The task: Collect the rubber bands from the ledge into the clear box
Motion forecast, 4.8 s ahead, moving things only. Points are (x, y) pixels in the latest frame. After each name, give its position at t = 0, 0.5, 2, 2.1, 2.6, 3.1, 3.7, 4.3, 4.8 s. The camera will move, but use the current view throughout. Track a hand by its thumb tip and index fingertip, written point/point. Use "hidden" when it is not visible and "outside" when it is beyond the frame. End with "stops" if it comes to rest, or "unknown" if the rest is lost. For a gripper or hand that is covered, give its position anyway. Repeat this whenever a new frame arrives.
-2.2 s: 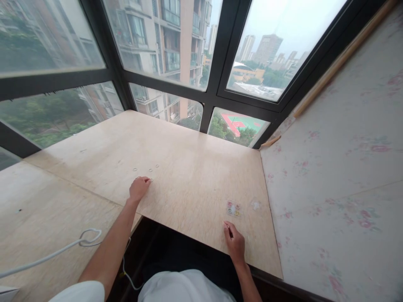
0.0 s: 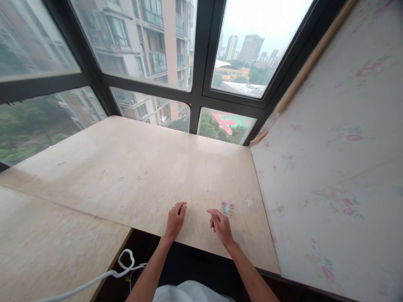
small rubber band: (145, 172) (145, 172) (236, 208) (234, 209) hidden hidden hidden hidden hidden
small rubber band: (139, 177) (139, 177) (139, 177) (139, 177) (139, 177) (139, 177) (138, 180) (172, 177) (225, 204)
left hand: (184, 206)/(187, 204) (181, 210)/(184, 216) (184, 209)/(186, 215) (184, 209)/(186, 214) (185, 209)/(186, 214) (144, 183)/(145, 180) (137, 179)/(138, 179) (171, 180)/(171, 179) (224, 206)/(226, 206)
right hand: (213, 213)/(207, 211) (147, 178)/(144, 172) (236, 209)/(237, 212) (234, 209)/(235, 210) (227, 217)/(226, 218) (219, 229)/(218, 228) (219, 228)/(218, 227) (220, 227)/(218, 227) (222, 226)/(218, 227)

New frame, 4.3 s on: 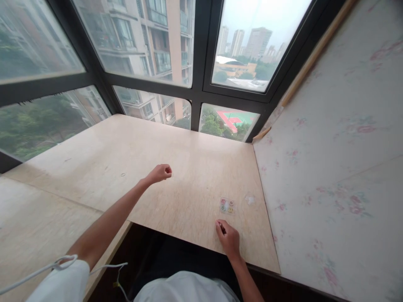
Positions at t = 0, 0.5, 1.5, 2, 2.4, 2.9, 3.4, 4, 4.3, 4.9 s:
small rubber band: (171, 173) (224, 201) hidden hidden hidden hidden hidden hidden hidden hidden
small rubber band: (123, 174) (123, 174) (123, 174) (123, 174) (125, 177) (138, 176) (189, 188) (226, 207) hidden hidden
left hand: (169, 175)/(169, 175) (223, 203)/(224, 202) (175, 196)/(178, 194) unknown
right hand: (218, 223)/(216, 224) (220, 223)/(216, 223) (168, 192)/(166, 190) (125, 183)/(123, 178) (128, 179)/(130, 181) (140, 177)/(140, 177) (191, 186)/(191, 191) (226, 209)/(226, 207) (235, 219)/(234, 216) (242, 230)/(239, 239)

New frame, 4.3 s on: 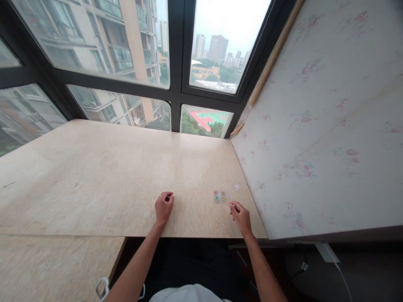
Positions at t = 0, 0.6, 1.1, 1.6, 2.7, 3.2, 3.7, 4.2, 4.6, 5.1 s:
left hand: (171, 196)/(172, 194) (171, 194)/(171, 192) (171, 192)/(170, 190) (177, 205)/(176, 202) (192, 241)/(177, 235) (187, 239)/(179, 237) (182, 238)/(180, 236) (181, 239)/(177, 239) (182, 238)/(175, 237) (180, 237)/(173, 237)
right hand: (230, 204)/(228, 203) (237, 213)/(235, 222) (243, 214)/(232, 210) (229, 244)/(221, 240) (208, 238)/(213, 227) (212, 240)/(213, 238) (215, 242)/(215, 242) unknown

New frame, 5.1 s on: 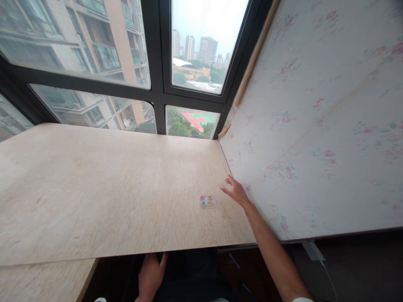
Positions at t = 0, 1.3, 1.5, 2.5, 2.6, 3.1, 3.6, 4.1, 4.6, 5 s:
clear plastic box: (206, 202) (206, 202) (206, 201) (207, 203) (207, 203) (206, 203) (222, 205) (227, 205) stops
clear plastic lid: (226, 185) (219, 205) (211, 200) (207, 201) (207, 201) (207, 201) (222, 203) (228, 203) stops
left hand: (164, 251)/(156, 251) (212, 216)/(210, 195) (206, 209)/(205, 191) (202, 209)/(204, 194) (202, 209)/(204, 195) (203, 210)/(203, 195) (221, 211)/(219, 199) (225, 213)/(222, 198) (207, 214)/(205, 202) (172, 231)/(176, 229)
right hand: (222, 188)/(226, 174) (225, 216)/(225, 191) (215, 207)/(214, 190) (212, 207)/(210, 192) (212, 207)/(209, 192) (213, 208)/(209, 193) (229, 210)/(227, 195) (233, 209)/(231, 196) (229, 210)/(229, 197) (192, 231)/(197, 242)

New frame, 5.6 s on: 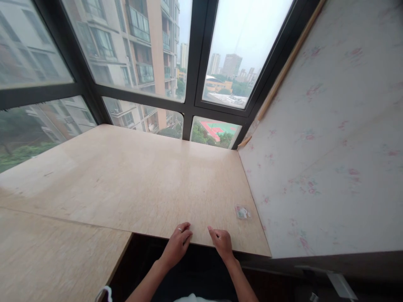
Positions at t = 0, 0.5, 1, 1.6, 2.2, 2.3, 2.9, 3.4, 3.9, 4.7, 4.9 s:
clear plastic box: (243, 213) (243, 213) (243, 213) (244, 213) (238, 210) (232, 209) (195, 212) (179, 216) (174, 217) (167, 218) (156, 213)
clear plastic lid: (243, 212) (243, 212) (243, 212) (244, 211) (237, 208) (231, 207) (195, 211) (180, 214) (176, 213) (203, 200) (225, 202)
bunch of colorful rubber bands: hidden hidden hidden hidden hidden hidden hidden hidden hidden (169, 217) (157, 213)
left hand: (191, 235)/(195, 237) (190, 235)/(194, 234) (193, 232)/(196, 229) (195, 233)/(196, 228) (201, 230)/(200, 221) (207, 227)/(204, 214) (191, 218)/(189, 204) (176, 221)/(176, 206) (171, 222)/(171, 206) (159, 218)/(168, 207) (145, 213)/(156, 205)
right hand: (211, 228)/(218, 243) (208, 227)/(214, 241) (208, 229)/(214, 242) (245, 219)/(242, 200) (236, 218)/(234, 197) (230, 217)/(228, 196) (194, 220)/(192, 213) (181, 222)/(180, 217) (176, 222)/(173, 217) (201, 206)/(197, 194) (222, 206)/(222, 197)

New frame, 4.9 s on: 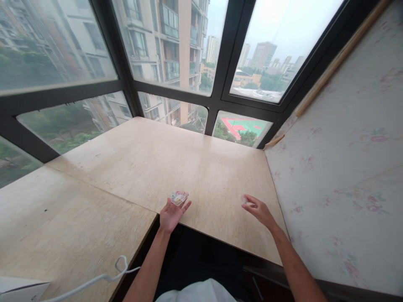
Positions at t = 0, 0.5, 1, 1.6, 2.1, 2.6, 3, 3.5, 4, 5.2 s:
clear plastic box: (178, 199) (153, 170) (154, 164) (188, 184) (247, 209) (259, 216) (263, 219) stops
clear plastic lid: (246, 200) (262, 216) (260, 218) (265, 218) (276, 214) (270, 202) stops
bunch of colorful rubber bands: (178, 199) (169, 185) (162, 174) (162, 174) (162, 174) (162, 174) (162, 174) (162, 174) (164, 174) (170, 175)
left hand: (169, 197)/(179, 192) (157, 166)/(156, 169) (161, 162)/(154, 162) (192, 183)/(187, 179) (250, 218)/(248, 202) (259, 227)/(259, 209) (260, 227)/(261, 208) (243, 215)/(241, 198) (164, 173)/(153, 169) (174, 165)/(171, 172)
right hand: (243, 204)/(243, 195) (258, 219)/(261, 211) (257, 219)/(261, 210) (261, 218)/(266, 210) (284, 214)/(277, 210) (283, 207)/(279, 206) (285, 216)/(283, 210) (270, 229)/(266, 231) (233, 222)/(236, 236) (231, 221)/(234, 233)

